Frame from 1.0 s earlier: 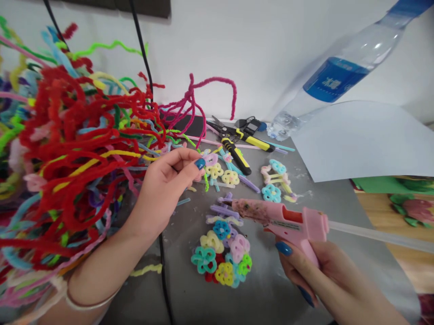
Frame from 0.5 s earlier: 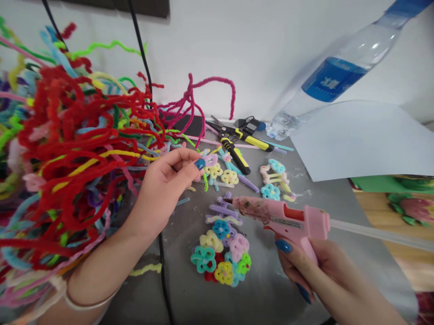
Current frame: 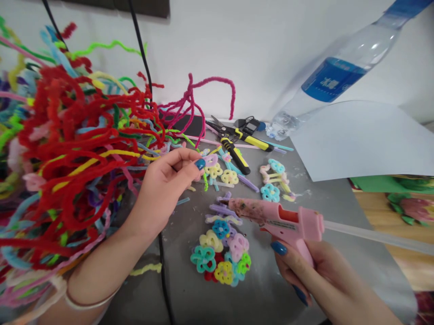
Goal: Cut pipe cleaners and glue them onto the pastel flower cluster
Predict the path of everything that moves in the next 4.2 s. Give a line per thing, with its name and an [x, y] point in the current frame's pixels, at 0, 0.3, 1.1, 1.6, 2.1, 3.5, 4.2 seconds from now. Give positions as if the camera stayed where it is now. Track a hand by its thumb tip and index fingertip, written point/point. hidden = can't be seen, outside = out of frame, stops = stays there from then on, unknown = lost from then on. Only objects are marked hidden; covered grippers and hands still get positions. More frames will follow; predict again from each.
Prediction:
pink hot glue gun: [283, 222] [290, 222] [324, 222] [365, 229] [399, 254] [365, 237] [365, 237]
small lilac pipe cleaner loop: [211, 160] [211, 161] [211, 162] [211, 164] [222, 192] [225, 191] [231, 204]
left hand: [199, 166]/[202, 162] [199, 166]/[201, 163] [202, 168]/[200, 164] [206, 170]/[200, 167] [214, 191]/[211, 194] [220, 193]/[207, 192] [225, 203]/[217, 204]
right hand: [274, 243]/[297, 283] [280, 245]/[302, 286] [313, 240]/[324, 294] [358, 237]/[310, 239] [409, 245]/[358, 257] unknown

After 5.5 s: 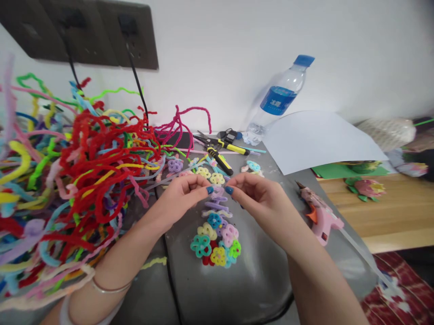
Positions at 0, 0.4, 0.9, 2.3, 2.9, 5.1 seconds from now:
left hand: [213, 190]/[205, 193] [213, 188]/[206, 191] [201, 176]/[200, 176] [201, 181]/[203, 184] [201, 181]/[202, 184] [199, 182]/[202, 188]

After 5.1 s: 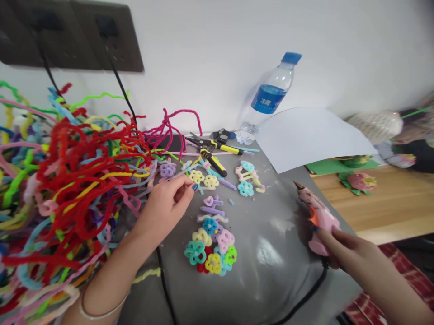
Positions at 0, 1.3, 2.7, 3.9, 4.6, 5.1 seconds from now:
pink hot glue gun: hidden [251, 208] [251, 210] [248, 212] [260, 217] [253, 211]

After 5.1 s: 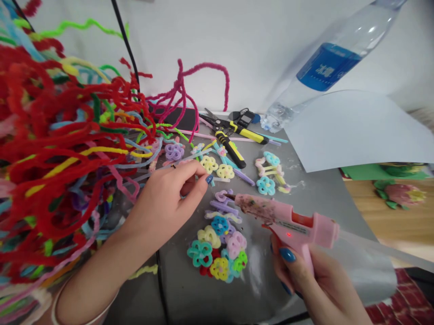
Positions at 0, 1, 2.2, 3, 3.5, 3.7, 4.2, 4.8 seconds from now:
pink hot glue gun: [290, 223] [294, 226] [314, 233] [386, 226] [366, 223] [357, 218] stops
left hand: [202, 177]/[206, 183] [200, 175]/[204, 183] [201, 175]/[204, 182] [197, 170]/[198, 172] [198, 173]/[197, 180] [195, 171]/[195, 183] [173, 174]/[193, 173] [170, 170]/[175, 165]
right hand: [281, 250]/[288, 285] [291, 250]/[292, 294] [315, 261]/[316, 305] [392, 217]/[366, 239] [367, 220]/[350, 239] [353, 235]/[342, 237] [390, 268]/[387, 298] [382, 265]/[382, 290]

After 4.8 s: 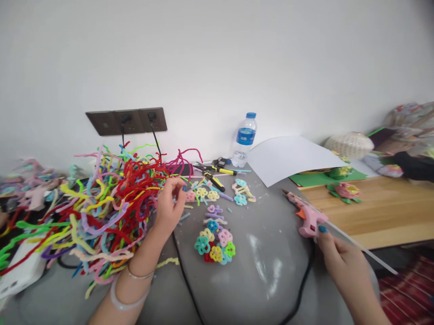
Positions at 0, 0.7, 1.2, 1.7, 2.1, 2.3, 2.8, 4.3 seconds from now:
yellow and black cutting pliers: [212, 172] [212, 172] [212, 172] [212, 172] [212, 172] [212, 172] [212, 173] [328, 208]
short pale yellow pipe cleaner: hidden hidden hidden hidden [202, 195] [190, 195] [167, 170] [191, 196]
left hand: [182, 189]/[184, 187] [185, 198]/[188, 198] [184, 201]/[187, 206] [193, 191]/[195, 190] [199, 198]/[202, 199] [196, 195]/[198, 196] [166, 175]/[165, 169] [199, 196]/[198, 196]

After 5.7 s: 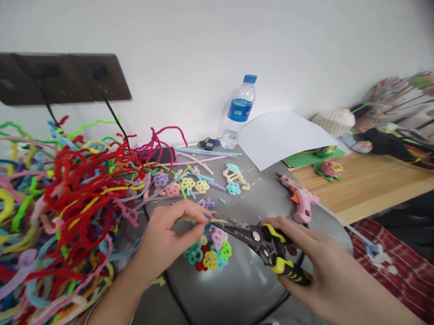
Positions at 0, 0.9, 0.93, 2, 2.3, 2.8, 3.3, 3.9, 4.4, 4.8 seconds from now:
yellow and black cutting pliers: [266, 244] [267, 243] [267, 244] [268, 251] [271, 257] [275, 255] [261, 251] [253, 291] [252, 296] [247, 274]
short pale yellow pipe cleaner: [200, 219] [199, 221] [199, 221] [196, 225] [193, 227] [191, 228] [170, 207] [171, 215] stops
left hand: [204, 220]/[206, 226] [208, 223]/[201, 225] [208, 223]/[202, 225] [207, 222]/[191, 229] [208, 225]/[191, 232] [209, 227]/[192, 236] [172, 206]/[173, 208] [197, 293]/[218, 277] [194, 306]/[209, 303] [195, 268]/[197, 268]
right hand: [289, 261]/[257, 231] [287, 254]/[263, 223] [287, 255]/[263, 223] [291, 266]/[262, 234] [295, 270]/[263, 237] [292, 267]/[262, 237] [287, 263]/[255, 229] [286, 302]/[240, 264] [291, 309]/[248, 286] [281, 291]/[240, 256]

